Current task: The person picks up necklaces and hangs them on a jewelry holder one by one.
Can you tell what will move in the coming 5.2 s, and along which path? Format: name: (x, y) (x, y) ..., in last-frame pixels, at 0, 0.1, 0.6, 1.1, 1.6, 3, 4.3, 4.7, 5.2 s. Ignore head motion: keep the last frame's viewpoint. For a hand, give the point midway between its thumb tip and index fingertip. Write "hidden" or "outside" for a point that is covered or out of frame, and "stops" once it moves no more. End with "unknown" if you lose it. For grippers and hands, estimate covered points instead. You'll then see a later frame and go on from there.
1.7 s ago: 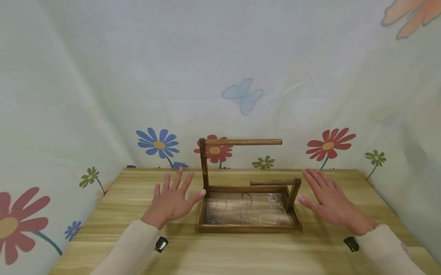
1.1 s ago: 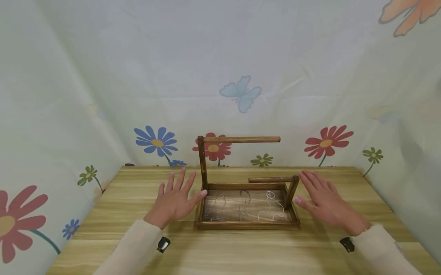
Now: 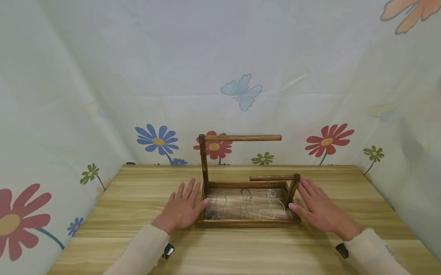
bright silver chain necklace: (273, 205) (273, 205) (273, 205) (273, 205) (273, 205) (273, 205) (273, 205) (273, 205) (261, 206)
right hand: (288, 191) (287, 192) (287, 194) (285, 197) (289, 201) (274, 215) (265, 209) (260, 206) (265, 200)

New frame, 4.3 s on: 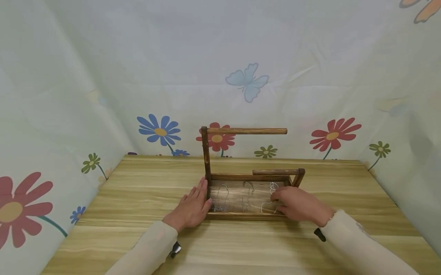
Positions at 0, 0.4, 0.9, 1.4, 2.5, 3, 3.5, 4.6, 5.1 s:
bright silver chain necklace: (273, 199) (273, 199) (265, 202) (265, 203) (263, 200) (263, 204) (264, 199) (250, 189) (245, 178)
right hand: (267, 203) (262, 200) (268, 195) (266, 194) (255, 190) (253, 192) (258, 181) (247, 160) (240, 150)

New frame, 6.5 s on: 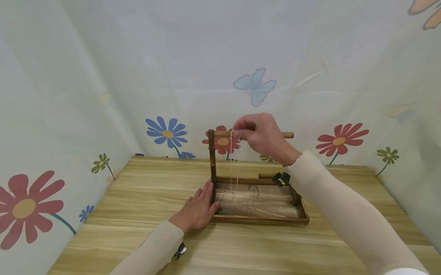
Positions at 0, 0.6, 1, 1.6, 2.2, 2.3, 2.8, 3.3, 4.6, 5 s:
bright silver chain necklace: (234, 162) (236, 155) (238, 152) (251, 155) (259, 157) (260, 157) (266, 157) (272, 157) (288, 157) (290, 157)
right hand: (229, 133) (231, 125) (235, 123) (248, 125) (257, 125) (258, 125) (264, 126) (270, 127) (289, 127) (291, 126)

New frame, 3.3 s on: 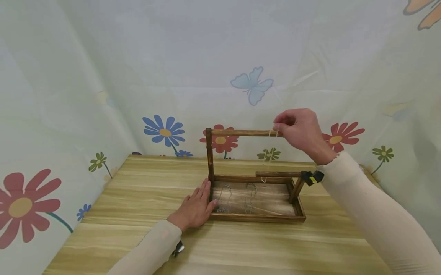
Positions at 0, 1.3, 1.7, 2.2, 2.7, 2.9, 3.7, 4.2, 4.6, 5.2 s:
bright silver chain necklace: (269, 156) (285, 156) (287, 156) (288, 155) (286, 154) (285, 153) (268, 154) (260, 155) (254, 155) (242, 156)
right hand: (267, 126) (286, 126) (289, 125) (289, 123) (286, 122) (284, 122) (266, 124) (256, 125) (249, 126) (239, 127)

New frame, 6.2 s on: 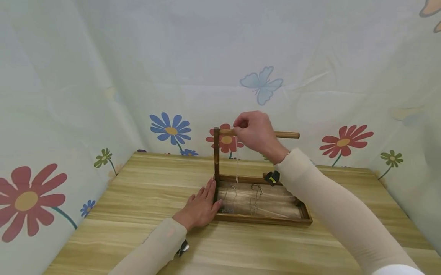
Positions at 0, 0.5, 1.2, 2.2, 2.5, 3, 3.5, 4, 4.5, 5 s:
right hand: (228, 130) (227, 132) (233, 144) (248, 209) (253, 207) (256, 199) (254, 208) (252, 199) (248, 200) (245, 198)

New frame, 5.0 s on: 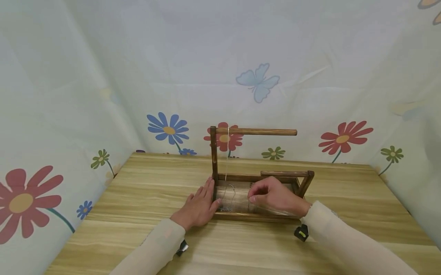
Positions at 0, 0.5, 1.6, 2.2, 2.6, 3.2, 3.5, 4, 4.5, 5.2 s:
dark thin chain necklace: (249, 202) (249, 200) (245, 187) (243, 180) (247, 172) (254, 168) (259, 166) (275, 164) (285, 162) (293, 157)
right hand: (243, 198) (244, 190) (241, 163) (241, 150) (244, 143) (252, 139) (260, 137) (272, 135) (284, 131) (295, 126)

